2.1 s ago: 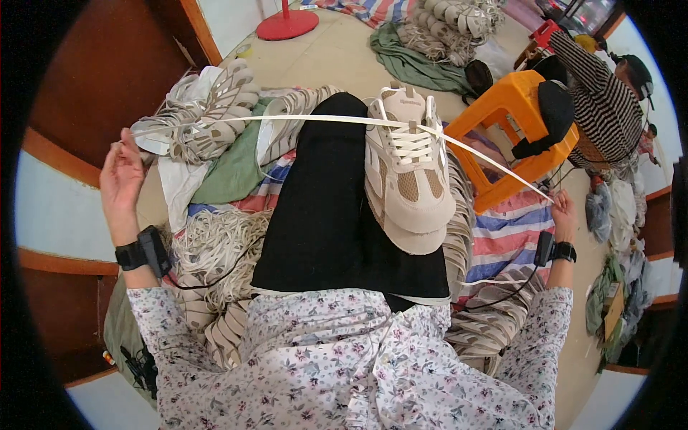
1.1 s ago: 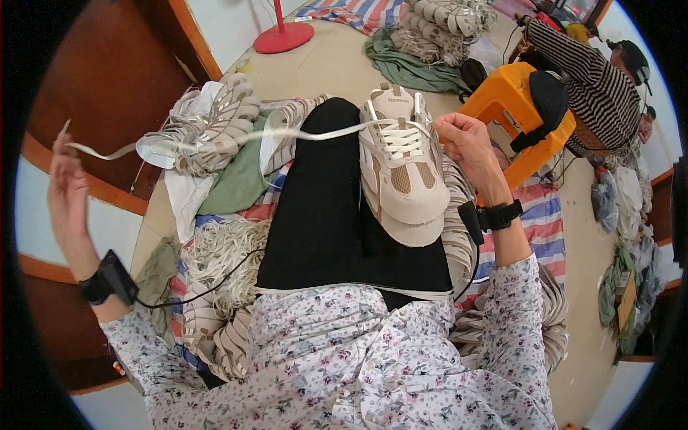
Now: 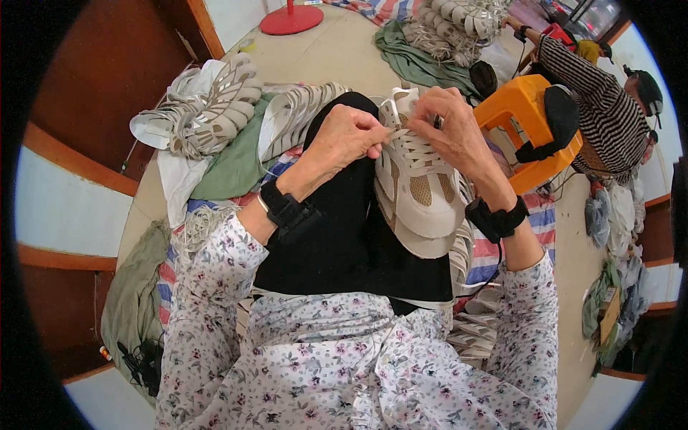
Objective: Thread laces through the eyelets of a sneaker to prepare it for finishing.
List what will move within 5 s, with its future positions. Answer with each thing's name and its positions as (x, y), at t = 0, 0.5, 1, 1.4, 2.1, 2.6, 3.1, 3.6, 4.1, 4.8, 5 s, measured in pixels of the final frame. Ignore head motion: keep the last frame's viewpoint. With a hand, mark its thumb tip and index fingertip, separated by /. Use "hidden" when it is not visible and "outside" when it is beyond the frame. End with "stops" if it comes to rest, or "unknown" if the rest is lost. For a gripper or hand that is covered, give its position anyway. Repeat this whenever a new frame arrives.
beige sneaker upper: (420, 172) (421, 172) (422, 170) (422, 169) (427, 173) (425, 174) (427, 169) (425, 176) (422, 195) (414, 221) (407, 224)
cream flat shoelace: (413, 146) (416, 148) (416, 150) (415, 148) (420, 147) (419, 151) (422, 147) (424, 151) (428, 174) (430, 207) (418, 210)
left hand: (390, 131)/(385, 143) (386, 133)/(379, 142) (387, 131)/(379, 141) (382, 129)/(379, 135) (389, 145)/(386, 133) (390, 144)/(387, 145) (383, 139)/(380, 147) (383, 139)/(375, 151) (390, 157)/(401, 156) (433, 167)/(440, 154) (431, 175)/(433, 170)
right hand: (414, 123)/(417, 119) (407, 129)/(404, 121) (406, 129)/(404, 123) (406, 129)/(404, 123) (421, 121)/(420, 115) (411, 128)/(409, 122) (448, 113)/(439, 103) (514, 64)/(503, 67) (610, 55)/(610, 54) (456, 188)/(454, 184) (448, 191)/(448, 188)

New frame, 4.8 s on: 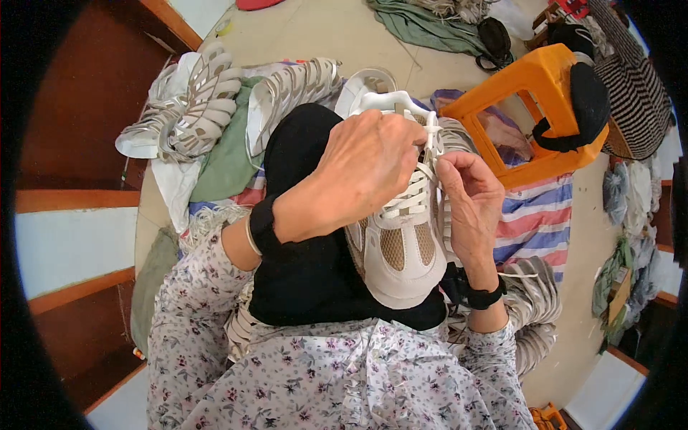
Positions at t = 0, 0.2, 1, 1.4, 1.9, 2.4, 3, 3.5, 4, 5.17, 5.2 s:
beige sneaker upper: (399, 206) (393, 210) (386, 212) (376, 213) (373, 221) (371, 216) (378, 212) (389, 210) stops
cream flat shoelace: (414, 190) (402, 195) (391, 202) (382, 200) (390, 217) (373, 202) (374, 186) (391, 180) (393, 179) (392, 191) (393, 191)
left hand: (412, 148)/(419, 131) (411, 156)/(414, 149) (400, 151)/(394, 147) (396, 156)/(384, 155) (403, 168)/(392, 161) (396, 164)/(387, 155) (330, 97)/(328, 94) (329, 128)/(330, 125) (337, 130)/(341, 128) (375, 189)/(366, 183) (374, 190)/(365, 186)
right hand: (442, 166)/(440, 161) (433, 170)/(434, 166) (420, 179)/(426, 170) (409, 189)/(419, 177) (409, 200)/(416, 192) (400, 208)/(406, 197) (405, 190)/(412, 175) (426, 171)/(425, 167) (432, 167)/(433, 161) (420, 179)/(422, 176) (420, 179)/(422, 176)

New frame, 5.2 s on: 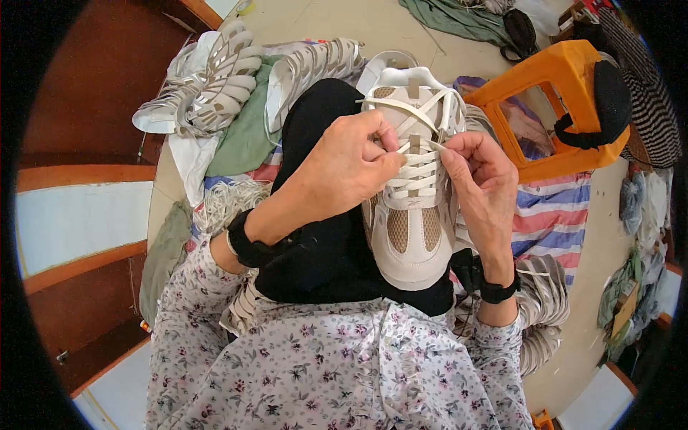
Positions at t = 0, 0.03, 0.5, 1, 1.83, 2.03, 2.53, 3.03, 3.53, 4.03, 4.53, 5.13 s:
beige sneaker upper: (410, 185) (410, 185) (417, 185) (417, 181) (424, 177) (421, 174) (418, 170) (398, 170) (398, 170) (411, 162) (405, 166) (381, 164)
cream flat shoelace: (416, 163) (417, 163) (423, 159) (419, 154) (426, 141) (414, 136) (412, 130) (399, 139) (428, 138) (419, 137) (418, 143) (417, 146)
left hand: (397, 159)/(388, 153) (397, 161)/(387, 156) (397, 147)/(389, 139) (393, 100)/(394, 89) (125, 71)/(124, 74) (127, 47)/(126, 48) (88, 78)/(104, 69) (42, 176)/(66, 112) (369, 140)/(375, 130) (359, 135)/(363, 146) (369, 125)/(368, 127) (359, 123)/(357, 131)
right hand: (446, 152)/(448, 150) (446, 152)/(448, 150) (465, 146)/(466, 149) (470, 144)/(471, 149) (458, 154)/(444, 131) (448, 136)/(429, 104) (428, 110)/(430, 114) (615, 155)/(608, 137) (598, 226)/(597, 216) (472, 121)/(465, 120) (470, 119)/(467, 110) (455, 99)/(446, 85)

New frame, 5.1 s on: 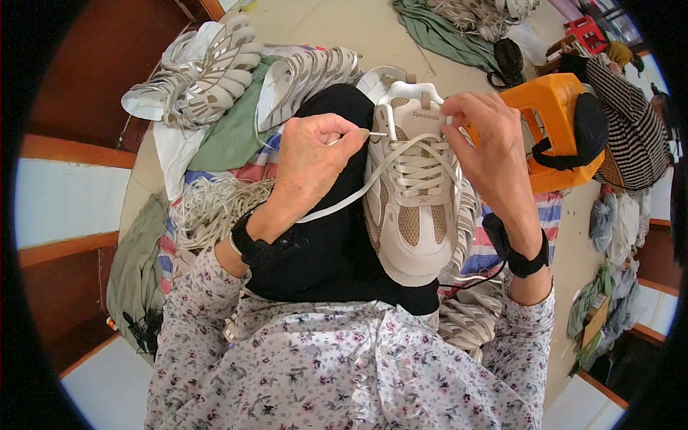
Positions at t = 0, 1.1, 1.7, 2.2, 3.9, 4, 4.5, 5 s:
beige sneaker upper: (414, 185) (415, 191) (415, 196) (419, 192) (399, 199) (398, 202) (405, 200) (416, 200)
cream flat shoelace: (417, 163) (407, 176) (386, 184) (407, 165) (401, 180) (400, 173) (405, 174) (415, 172)
left hand: (363, 136)/(358, 142) (369, 143)/(361, 146) (364, 145)/(358, 145) (372, 132)/(368, 136) (413, 125)/(412, 122) (404, 97)/(403, 92) (261, 72)/(256, 72) (254, 94)/(253, 87)
right hand: (458, 124)/(453, 110) (399, 136)/(390, 134) (380, 141)/(379, 134) (429, 135)/(421, 118) (476, 157)/(474, 160) (496, 152)/(494, 156) (438, 186)/(444, 170) (437, 179)/(445, 171)

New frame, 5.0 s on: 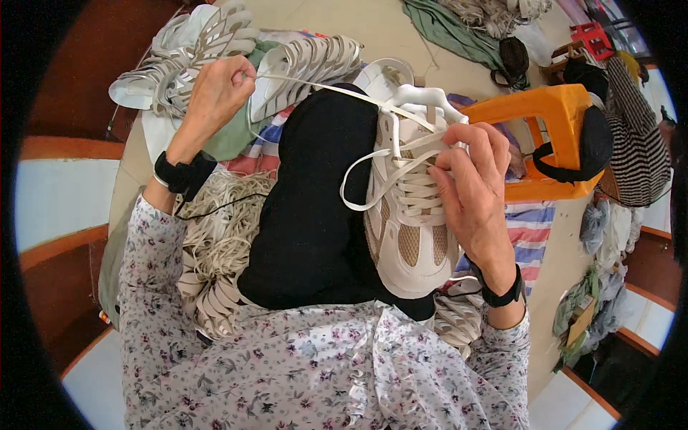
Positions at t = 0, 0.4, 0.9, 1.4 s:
cream flat shoelace: (415, 164) (427, 163) (423, 159) (429, 159)
left hand: (247, 80)/(246, 73) (206, 87)/(205, 82) (178, 78)/(177, 76) (407, 166)/(405, 145)
right hand: (438, 173)/(446, 164) (452, 161)/(470, 166) (448, 140)/(461, 148) (453, 135)/(459, 127)

